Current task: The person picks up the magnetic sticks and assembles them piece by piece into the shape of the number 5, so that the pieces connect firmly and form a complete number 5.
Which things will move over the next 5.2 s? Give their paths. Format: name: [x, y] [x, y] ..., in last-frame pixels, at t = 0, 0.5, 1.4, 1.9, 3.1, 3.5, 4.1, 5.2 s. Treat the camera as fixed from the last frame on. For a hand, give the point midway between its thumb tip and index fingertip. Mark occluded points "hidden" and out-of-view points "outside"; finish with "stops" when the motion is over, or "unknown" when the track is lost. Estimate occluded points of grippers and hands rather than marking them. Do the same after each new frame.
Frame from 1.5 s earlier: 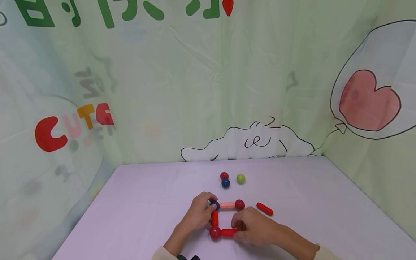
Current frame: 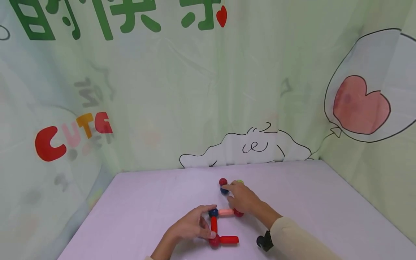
red magnetic stick: [229, 240] [229, 240] [229, 240] [229, 240] [228, 234] [228, 234] [229, 233] [229, 226]
blue magnetic ball: [224, 190] [223, 189] [225, 194] [229, 193] [241, 218] [243, 230] [243, 231] [242, 224]
magnetic stick-and-ball assembly: [214, 225] [214, 225] [214, 225] [214, 225] [213, 221] [213, 220] [213, 220] [214, 214]
left hand: [226, 220] [226, 220] [226, 220] [225, 220] [224, 217] [224, 216] [224, 215] [225, 210]
right hand: [233, 194] [233, 192] [234, 196] [237, 195] [247, 221] [250, 233] [251, 233] [268, 216]

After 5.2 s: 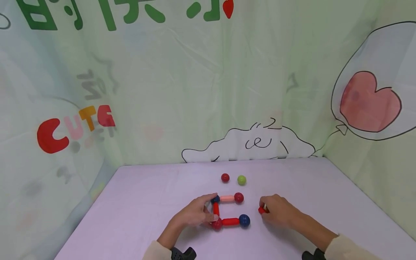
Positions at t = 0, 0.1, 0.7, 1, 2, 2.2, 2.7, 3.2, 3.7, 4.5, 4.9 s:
red magnetic stick: [263, 211] [263, 212] [258, 231] [250, 232] stops
red magnetic ball: [225, 178] [225, 178] [225, 178] [225, 178] [225, 178] [225, 178] [225, 178] [227, 178] [225, 182] [227, 192] [234, 217]
left hand: [228, 206] [228, 206] [228, 204] [228, 204] [221, 197] [219, 193] [229, 180] [240, 179] [237, 182] [239, 193] [247, 218]
right hand: [270, 213] [271, 215] [260, 222] [254, 220] [252, 216] stops

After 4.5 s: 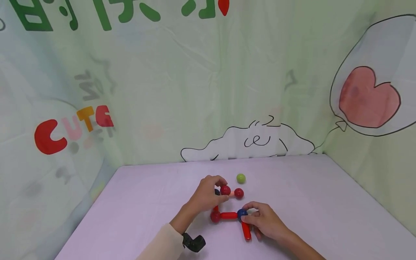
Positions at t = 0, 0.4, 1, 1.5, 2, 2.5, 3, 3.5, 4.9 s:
red magnetic ball: [225, 191] [232, 216] [243, 242] [249, 245] stops
left hand: [238, 191] [245, 216] [254, 241] [255, 244] [251, 241] [246, 230] [236, 197] [242, 178] [205, 213]

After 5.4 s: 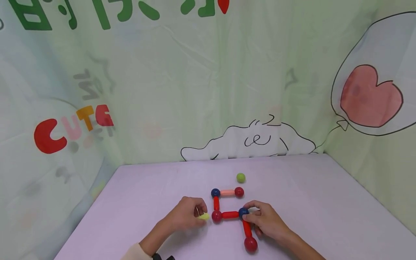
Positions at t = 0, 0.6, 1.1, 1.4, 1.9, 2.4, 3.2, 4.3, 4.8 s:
yellow magnetic stick: [202, 217] [220, 234] [231, 243] [234, 243] stops
green magnetic ball: [240, 178] [240, 178] [240, 178] [240, 178] [240, 178] [240, 178] [240, 178] [235, 180] [230, 180]
left hand: [214, 218] [233, 235] [244, 243] [246, 244] [245, 243] [242, 217] [248, 180] [247, 180] [242, 181]

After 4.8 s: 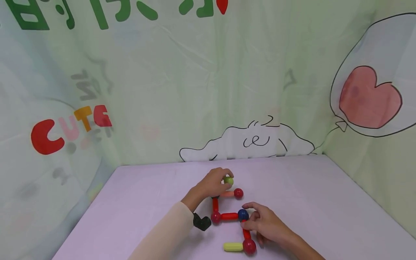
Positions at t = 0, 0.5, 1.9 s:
green magnetic ball: [229, 181] [213, 197] [217, 245]
left hand: [241, 181] [227, 197] [230, 245]

